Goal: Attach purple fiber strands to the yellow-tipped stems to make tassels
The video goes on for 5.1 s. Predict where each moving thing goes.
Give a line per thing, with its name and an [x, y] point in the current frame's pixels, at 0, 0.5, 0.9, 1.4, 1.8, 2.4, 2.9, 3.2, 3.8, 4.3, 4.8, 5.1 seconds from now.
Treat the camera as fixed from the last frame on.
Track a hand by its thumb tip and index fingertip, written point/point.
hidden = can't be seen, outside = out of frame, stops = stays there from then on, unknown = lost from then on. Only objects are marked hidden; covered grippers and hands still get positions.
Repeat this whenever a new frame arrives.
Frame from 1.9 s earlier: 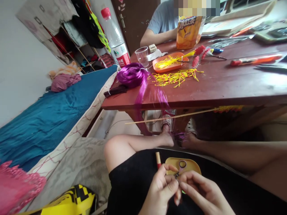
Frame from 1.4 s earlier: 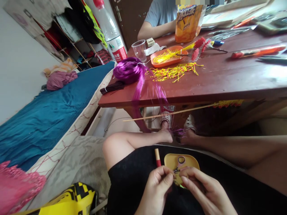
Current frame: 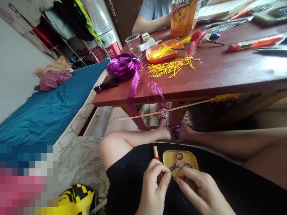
thin thread-wrapped wire stem: [173, 176] [174, 176] [173, 175] [173, 173] [172, 172] [174, 170] [174, 173] [175, 174] [173, 175] [174, 175] [162, 171] [158, 171]
left hand: [171, 171]/[173, 180] [172, 174]/[174, 182] [172, 174]/[174, 184] [168, 168]/[170, 181] [167, 168]/[170, 182] [160, 168]/[163, 161] [168, 172]/[171, 178] [170, 174]/[171, 180] [169, 174]/[172, 181] [168, 174]/[171, 181] [159, 167]/[164, 177] [153, 161]/[157, 181]
right hand: [176, 177]/[178, 189] [176, 177]/[180, 190] [175, 176]/[180, 191] [179, 176]/[177, 179] [180, 174]/[176, 178] [179, 172]/[179, 176] [179, 175]/[178, 178] [180, 176]/[179, 176] [178, 180]/[177, 180] [180, 179]/[179, 180] [191, 167]/[189, 168] [187, 174]/[180, 178]

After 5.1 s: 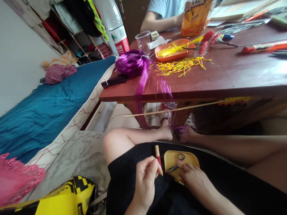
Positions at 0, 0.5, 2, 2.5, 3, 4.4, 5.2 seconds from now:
thin thread-wrapped wire stem: [161, 168] [165, 169] [168, 167] [168, 166] [168, 166] [166, 160] [174, 162]
red lighter: [190, 176] [192, 172] [183, 173] [183, 172] [185, 173] hidden [197, 192]
left hand: [156, 158]/[159, 178] [159, 161]/[162, 183] [165, 161]/[167, 184] [165, 161]/[166, 184] [163, 160]/[165, 183] [157, 154]/[162, 174] [168, 150]/[174, 164]
right hand: [187, 174]/[180, 178] [189, 175]/[184, 171] [183, 161]/[184, 180] [184, 161]/[179, 175] [191, 158]/[185, 171] [179, 72]/[182, 72] [192, 173]/[181, 169]

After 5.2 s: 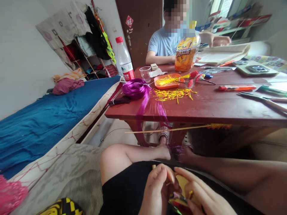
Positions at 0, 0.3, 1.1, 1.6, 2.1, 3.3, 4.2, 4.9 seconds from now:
thin thread-wrapped wire stem: [170, 181] [181, 182] [186, 182] [184, 180] [187, 180] [187, 180] [186, 198] [180, 188]
yellow-tipped stamen strand: [190, 195] [190, 192] [188, 183] [188, 186] [188, 190] [188, 186] [190, 199] [180, 188]
left hand: [166, 168]/[171, 184] [182, 191]/[180, 198] [187, 193]/[190, 207] [187, 188]/[183, 200] [183, 188]/[185, 199] [189, 196]/[187, 204] [180, 209]/[185, 209] [180, 192]/[183, 201]
right hand: [189, 195]/[178, 190] [202, 190]/[194, 190] [204, 202]/[191, 203] [187, 193]/[183, 198] [184, 188]/[184, 200] [185, 186]/[186, 199] outside [179, 182]/[179, 191]

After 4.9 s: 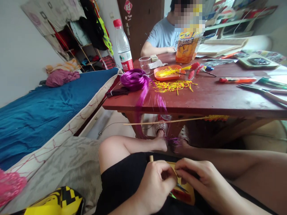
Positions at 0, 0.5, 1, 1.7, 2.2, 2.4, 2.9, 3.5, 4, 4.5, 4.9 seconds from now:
thin thread-wrapped wire stem: [176, 174] [174, 164] [174, 161] [175, 161] [176, 158] [174, 159] [177, 160] [178, 158] [177, 158] [178, 156] [179, 161]
yellow-tipped stamen strand: [176, 174] [177, 166] [177, 157] [177, 163] [178, 158] [179, 155] [179, 164] [180, 158] [181, 154] [182, 156] [183, 158]
left hand: [176, 178]/[179, 186] [175, 182]/[183, 187] [174, 166]/[172, 168] [171, 167]/[178, 176] [174, 171]/[183, 174] [173, 162]/[176, 170] [173, 164]/[179, 173] [175, 165]/[182, 167] [177, 161]/[176, 165] [174, 168]/[182, 172] [181, 166]/[176, 167]
right hand: [175, 169]/[175, 177] [171, 163]/[172, 169] [184, 174]/[174, 174] [172, 155]/[175, 163] [170, 152]/[176, 160] [184, 163]/[174, 166] [174, 154]/[178, 165] [173, 147]/[179, 155] [191, 174]/[177, 173] [170, 149]/[177, 160] [192, 183]/[177, 178]

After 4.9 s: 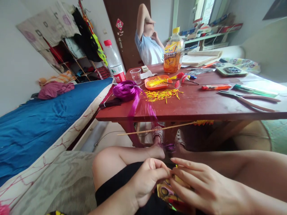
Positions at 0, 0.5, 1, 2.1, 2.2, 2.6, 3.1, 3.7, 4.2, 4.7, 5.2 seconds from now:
thin thread-wrapped wire stem: [172, 171] [171, 167] [171, 169] [173, 168] [174, 170] [174, 171] [173, 168] [170, 171] [174, 182] stops
yellow-tipped stamen strand: [176, 167] hidden hidden hidden hidden hidden hidden [170, 171] [173, 186] stops
left hand: [174, 176]/[170, 177] [170, 181]/[176, 185] [175, 173]/[174, 181] [172, 182]/[178, 186] [170, 175]/[174, 186] [176, 178]/[176, 182] [171, 178]/[174, 185] [165, 172]/[170, 179] [167, 183]/[173, 188] [169, 184]/[173, 193] [169, 189]/[170, 191]
right hand: [184, 193]/[172, 190] [164, 159]/[171, 170] [175, 169]/[168, 177] [167, 160]/[174, 172] [170, 164]/[173, 172] [181, 174]/[172, 181] [167, 165]/[172, 171] [174, 174]/[175, 182] [172, 184]/[179, 195] [174, 185]/[179, 195] [171, 188]/[177, 197]

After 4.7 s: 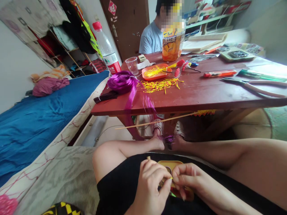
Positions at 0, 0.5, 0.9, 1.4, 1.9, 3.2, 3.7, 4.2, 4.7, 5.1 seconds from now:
left hand: [167, 176]/[172, 184] [168, 180]/[169, 183] [171, 175]/[170, 179] [167, 176]/[171, 183] [169, 181]/[169, 187] [174, 173]/[171, 175] [174, 177]/[170, 178] [172, 179]/[169, 176] [172, 177]/[169, 175] [176, 178]/[170, 176]
right hand: [173, 178]/[178, 186] [170, 180]/[175, 187] [172, 174]/[175, 180] [171, 176]/[173, 182] [169, 178]/[174, 185] [172, 177]/[171, 186] [178, 171]/[173, 175] [180, 178]/[171, 177] [179, 181]/[172, 183] [181, 181]/[173, 183]

